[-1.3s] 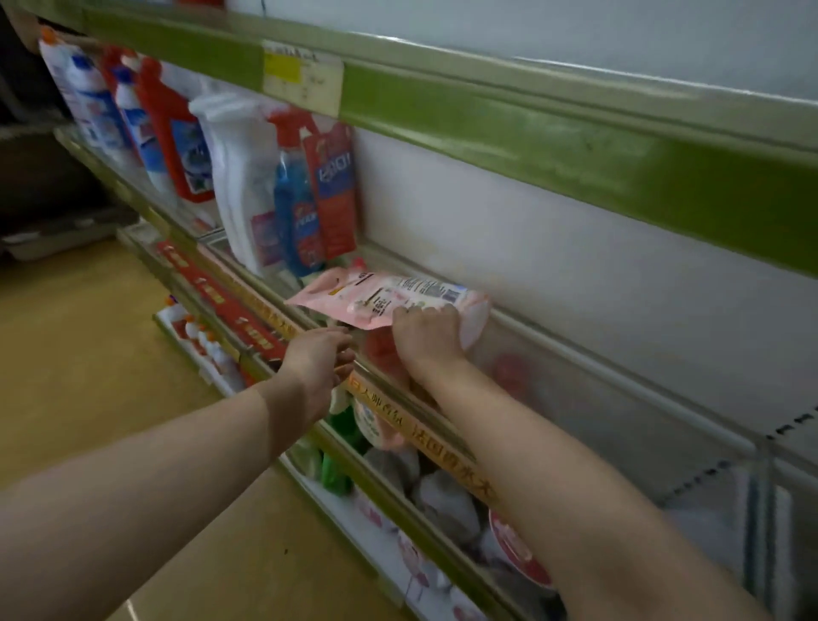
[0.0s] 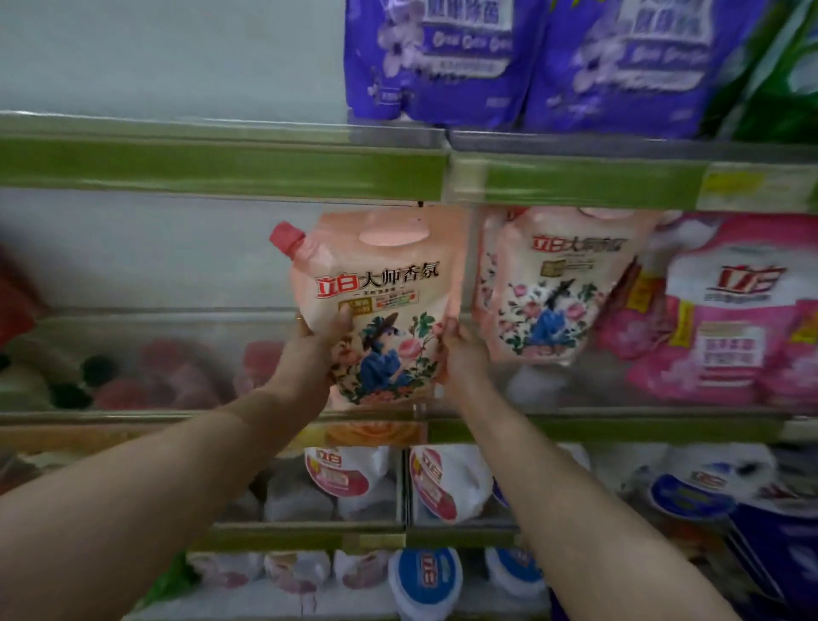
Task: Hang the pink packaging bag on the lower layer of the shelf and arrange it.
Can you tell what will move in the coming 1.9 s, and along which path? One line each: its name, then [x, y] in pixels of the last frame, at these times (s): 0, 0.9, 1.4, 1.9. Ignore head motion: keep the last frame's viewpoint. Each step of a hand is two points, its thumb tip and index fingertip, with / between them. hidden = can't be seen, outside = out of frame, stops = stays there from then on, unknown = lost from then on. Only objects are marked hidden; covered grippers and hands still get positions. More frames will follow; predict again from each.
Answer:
peach-pink spouted detergent pouch: [380, 307] [574, 312] [588, 312] [573, 308]
left hand: [350, 309]/[348, 303] [559, 281]/[531, 292] [583, 281]/[536, 298] [584, 336]/[579, 357]
right hand: [446, 319]/[424, 324] [632, 317]/[611, 319] [639, 324]/[623, 350] [675, 312]/[665, 302]

